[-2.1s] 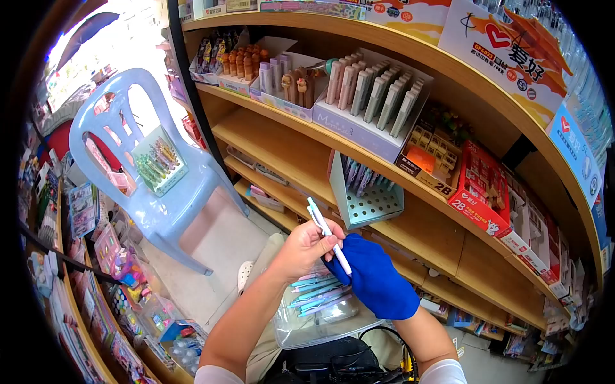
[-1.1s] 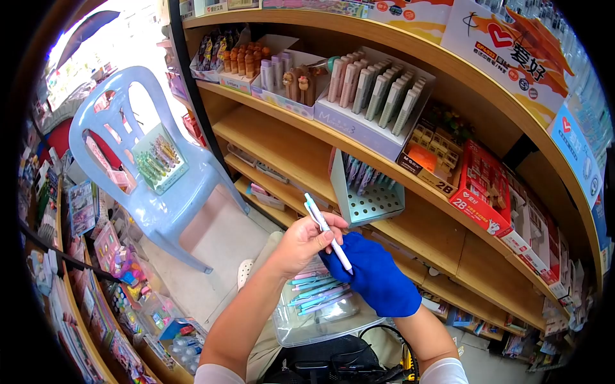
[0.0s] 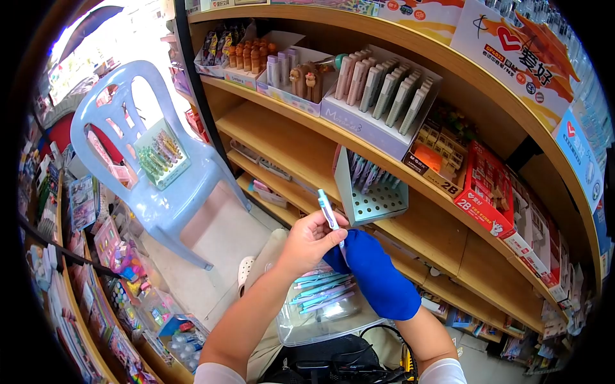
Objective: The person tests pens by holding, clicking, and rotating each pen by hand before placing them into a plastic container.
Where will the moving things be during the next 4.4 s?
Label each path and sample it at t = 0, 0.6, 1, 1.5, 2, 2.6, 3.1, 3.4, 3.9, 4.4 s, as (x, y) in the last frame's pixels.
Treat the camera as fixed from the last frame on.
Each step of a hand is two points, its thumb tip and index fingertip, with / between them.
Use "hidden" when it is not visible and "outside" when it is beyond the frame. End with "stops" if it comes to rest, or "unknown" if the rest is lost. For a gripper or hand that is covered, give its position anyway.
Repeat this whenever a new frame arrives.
left hand: (345, 232)/(345, 222) (346, 237)/(347, 235) (345, 237)/(347, 234) (344, 234)/(346, 233) (346, 241)/(349, 238) (345, 236)/(349, 222) (342, 236)/(346, 215) (341, 236)/(345, 214) (348, 234)/(345, 237) (341, 229)/(341, 233)
right hand: (341, 250)/(336, 250) (337, 256)/(342, 255) (332, 252)/(341, 255) (337, 262)/(339, 256) (341, 249)/(342, 259) (333, 253)/(337, 256) (334, 265)/(337, 258) (335, 255)/(339, 253) stops

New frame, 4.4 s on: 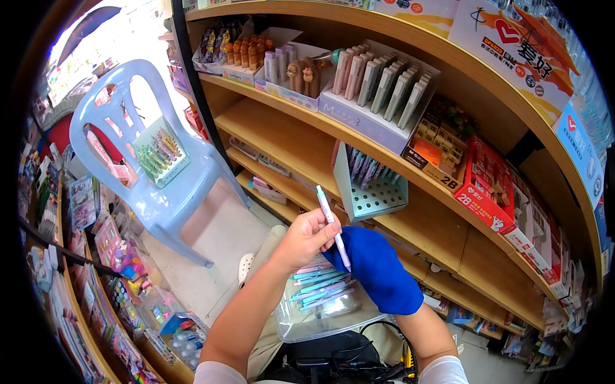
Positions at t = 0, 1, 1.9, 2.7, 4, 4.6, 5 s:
left hand: (340, 224)/(339, 228) (342, 230)/(345, 236) (342, 231)/(345, 233) (335, 223)/(336, 227) (339, 230)/(341, 232) (339, 233)/(342, 234) (341, 237)/(344, 237)

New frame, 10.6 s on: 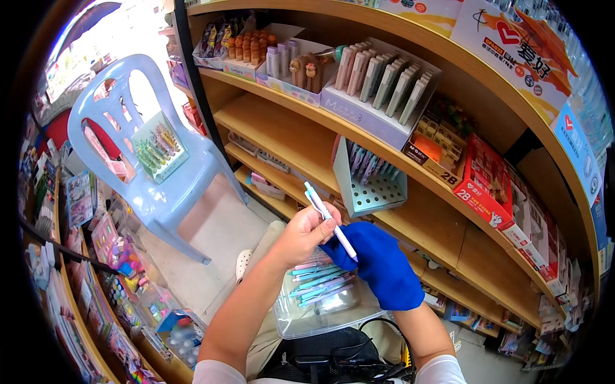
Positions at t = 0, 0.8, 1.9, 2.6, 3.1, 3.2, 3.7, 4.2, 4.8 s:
white pen with teal clip: (332, 222) (338, 225) (336, 229) (337, 227) (332, 228) (331, 228) (327, 224) (328, 225) (340, 234)
left hand: (336, 220)/(339, 223) (346, 230)/(348, 231) (339, 221)/(339, 223) (345, 220)/(340, 218) (335, 219)/(333, 221) (333, 218)/(332, 220) (331, 211)/(325, 212) (335, 208)/(331, 210) (345, 220)/(343, 225)
right hand: (348, 247)/(341, 246) (336, 252)/(340, 243) (340, 251)/(339, 241) (338, 248)/(341, 239) (337, 245)/(337, 248) (339, 247)/(336, 249) (345, 245)/(339, 249) (330, 244)/(332, 243) (338, 252)/(330, 243)

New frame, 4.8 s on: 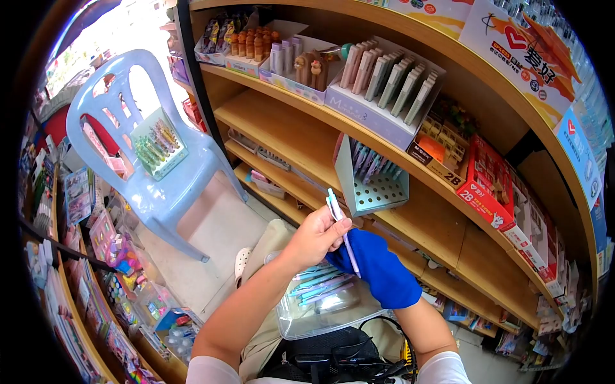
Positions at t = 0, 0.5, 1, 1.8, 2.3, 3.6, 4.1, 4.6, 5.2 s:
blue cloth: (381, 269) (380, 268) (374, 271) (367, 270) (369, 274) stops
left hand: (350, 219)/(347, 225) (336, 213)/(334, 220) (348, 220)/(348, 221) (342, 217)/(329, 223) (342, 220)/(339, 226) (346, 218)/(347, 224) (342, 213)/(342, 214) (345, 216)/(341, 225) (342, 215)/(336, 220)
right hand: (342, 252)/(334, 243) (354, 245)/(340, 240) (330, 245)/(332, 243) (328, 243)/(333, 244) (327, 250)/(336, 253) (328, 259)/(338, 259) (337, 245)/(344, 248) (336, 252)/(342, 255) (330, 246)/(344, 249)

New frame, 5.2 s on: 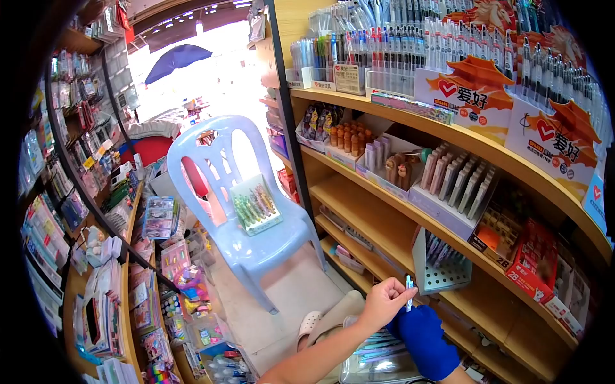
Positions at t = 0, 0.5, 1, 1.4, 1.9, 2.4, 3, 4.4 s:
left hand: (411, 291)/(406, 294) (409, 288)/(415, 295) (414, 297)/(415, 300) (418, 299)/(413, 300) (416, 296)/(417, 302) (415, 296)/(409, 299) (413, 290)/(415, 297) (405, 283)/(411, 291)
right hand: (398, 313)/(408, 317) (401, 318)/(398, 321) (399, 319)/(399, 325) (405, 314)/(403, 322) stops

